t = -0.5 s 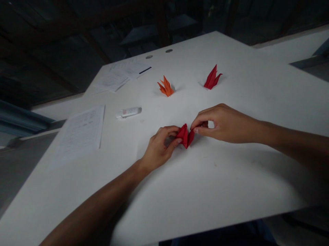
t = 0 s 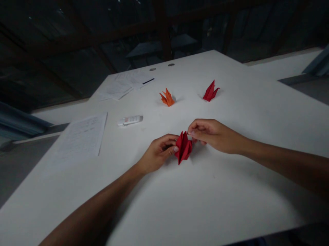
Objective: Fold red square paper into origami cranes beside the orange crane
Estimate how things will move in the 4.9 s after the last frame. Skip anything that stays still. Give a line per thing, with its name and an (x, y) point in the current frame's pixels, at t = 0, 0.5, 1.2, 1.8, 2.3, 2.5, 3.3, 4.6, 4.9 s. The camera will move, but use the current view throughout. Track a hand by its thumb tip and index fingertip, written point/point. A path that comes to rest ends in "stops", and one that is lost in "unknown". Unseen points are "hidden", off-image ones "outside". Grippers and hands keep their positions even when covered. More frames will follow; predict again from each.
red paper crane: (183, 148) (184, 142) (172, 131) (175, 127) (195, 116) (195, 115) (188, 117) (169, 143) (172, 131)
left hand: (180, 149)/(183, 142) (182, 147)/(176, 145) (157, 133)/(158, 136) (155, 129)/(157, 136) (147, 123)/(152, 128) (149, 124)/(154, 129) (158, 129)/(160, 131) (167, 143)/(165, 126) (168, 138)/(162, 126)
right hand: (188, 137)/(188, 139) (187, 138)/(191, 142) (194, 129)/(198, 134) (196, 124)/(202, 131) (213, 103)/(215, 103) (210, 106)/(211, 104) (191, 116)/(190, 116) (171, 144)/(170, 135) (178, 119)/(181, 122)

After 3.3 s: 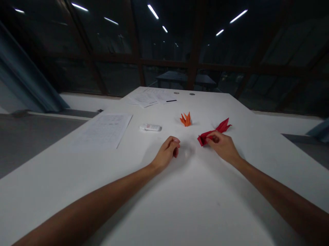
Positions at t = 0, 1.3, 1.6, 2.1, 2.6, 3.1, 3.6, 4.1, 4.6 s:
red paper crane: (204, 139) (186, 155) (189, 147) (189, 146) (190, 143) (184, 141) (184, 142) (181, 144) (180, 141)
left hand: (180, 141)/(180, 144) (183, 156)/(185, 141) (185, 152)/(182, 140) (185, 150)/(180, 140) (186, 147)/(181, 142) (174, 137)/(169, 137) (174, 136)/(169, 136) (177, 140)/(173, 138) (175, 137)/(169, 136)
right hand: (207, 139)/(206, 139) (189, 157)/(189, 149) (197, 138)/(198, 142) (198, 139)/(198, 143) (199, 137)/(199, 141) (198, 142)/(199, 145) (196, 144)/(197, 148) stops

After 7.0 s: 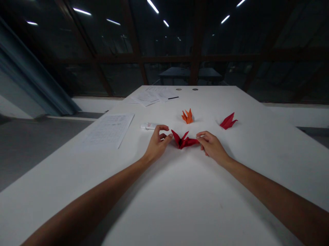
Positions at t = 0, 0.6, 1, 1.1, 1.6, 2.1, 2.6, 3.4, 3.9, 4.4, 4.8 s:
red paper crane: (182, 141) (200, 123) (197, 120) stops
red paper crane: (228, 122) (228, 122) (228, 122) (228, 122) (226, 121) (189, 149) (189, 153) (194, 150) (194, 154) stops
left hand: (173, 134)/(169, 130) (175, 135)/(172, 132) (175, 135)/(172, 132) (175, 136)/(173, 132) (176, 136)/(174, 133) (189, 152)/(191, 146) (194, 155)/(194, 152) (193, 160)/(191, 143) (192, 160)/(196, 147) (191, 157)/(196, 148) (191, 155)/(198, 149)
right hand: (197, 137)/(197, 137) (212, 124)/(213, 124) (211, 120)/(213, 120) (222, 120)/(225, 119) (229, 116)/(231, 118) (204, 157)/(200, 155) (196, 159)/(195, 158) (197, 155)/(199, 159) (200, 154)/(196, 148) (201, 152)/(198, 149) (203, 150)/(201, 153)

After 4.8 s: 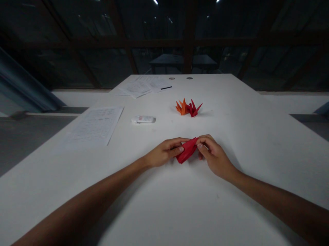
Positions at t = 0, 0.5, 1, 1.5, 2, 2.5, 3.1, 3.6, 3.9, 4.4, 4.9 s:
red paper crane: (187, 150) (186, 150) (188, 147) (188, 142) (186, 143) (187, 145) (188, 140) (187, 143) (187, 143) (185, 146) (182, 148)
left hand: (186, 149)/(193, 143) (186, 149)/(193, 142) (186, 150)/(190, 136) (188, 147)/(185, 138) (184, 143)/(184, 141) (188, 151)/(187, 141) (189, 152)/(187, 142) (188, 150)/(187, 140) (189, 151)/(187, 141) (187, 152)/(189, 143) (183, 151)/(185, 135)
right hand: (198, 144)/(196, 146) (196, 144)/(194, 145) (200, 140)/(197, 141) (191, 150)/(196, 147) (191, 150)/(192, 147) (193, 148)/(193, 149) (187, 155)/(189, 145) (193, 149)/(192, 144) (195, 149)/(193, 137) (193, 153)/(191, 146) (192, 156)/(191, 155)

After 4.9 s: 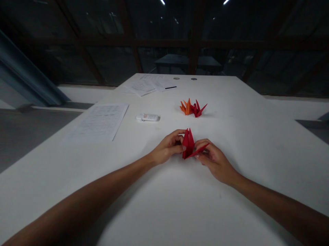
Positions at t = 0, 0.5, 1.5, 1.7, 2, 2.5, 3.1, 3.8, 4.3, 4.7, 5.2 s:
red paper crane: (189, 146) (190, 147) (195, 149) (196, 150) (197, 154) (198, 157) (197, 156) (200, 146) (195, 145) (192, 142) (192, 143)
left hand: (188, 150)/(190, 134) (187, 141)/(187, 128) (188, 150)/(193, 131) (187, 149)/(195, 138) (189, 148)/(191, 149) (190, 151)/(189, 153) (186, 145)/(183, 149) (196, 148)/(193, 149) (195, 144)/(192, 143) (188, 138)/(187, 141) (194, 149)/(192, 142)
right hand: (197, 155)/(196, 154) (196, 155)/(195, 153) (198, 151)/(196, 150) (197, 150)/(195, 150) (197, 153)/(195, 150) (198, 156)/(194, 152) (200, 153)/(198, 150) (202, 145)/(205, 137) (197, 149)/(198, 144) (197, 150)/(196, 142) (197, 151)/(194, 149)

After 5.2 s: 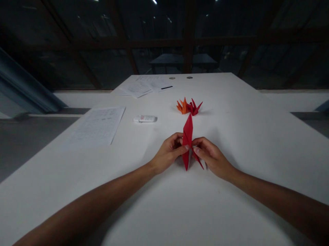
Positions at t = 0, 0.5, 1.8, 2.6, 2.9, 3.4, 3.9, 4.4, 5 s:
red paper crane: (188, 141) (187, 143) (189, 152) (193, 153) (191, 153) (194, 152) (194, 172) (190, 170) (192, 169)
left hand: (191, 147)/(189, 140) (193, 149)/(191, 148) (193, 143)/(188, 148) (193, 152)/(190, 134) (190, 143)/(187, 136) (193, 151)/(193, 139) (187, 156)/(190, 160) (192, 164)/(197, 151) (190, 160)/(192, 154)
right hand: (194, 149)/(191, 146) (193, 148)/(193, 148) (194, 152)/(198, 150) (196, 149)/(198, 141) (196, 149)/(197, 137) (196, 152)/(195, 149) (196, 171)/(198, 169) (202, 159)/(193, 163) (204, 164)/(202, 168)

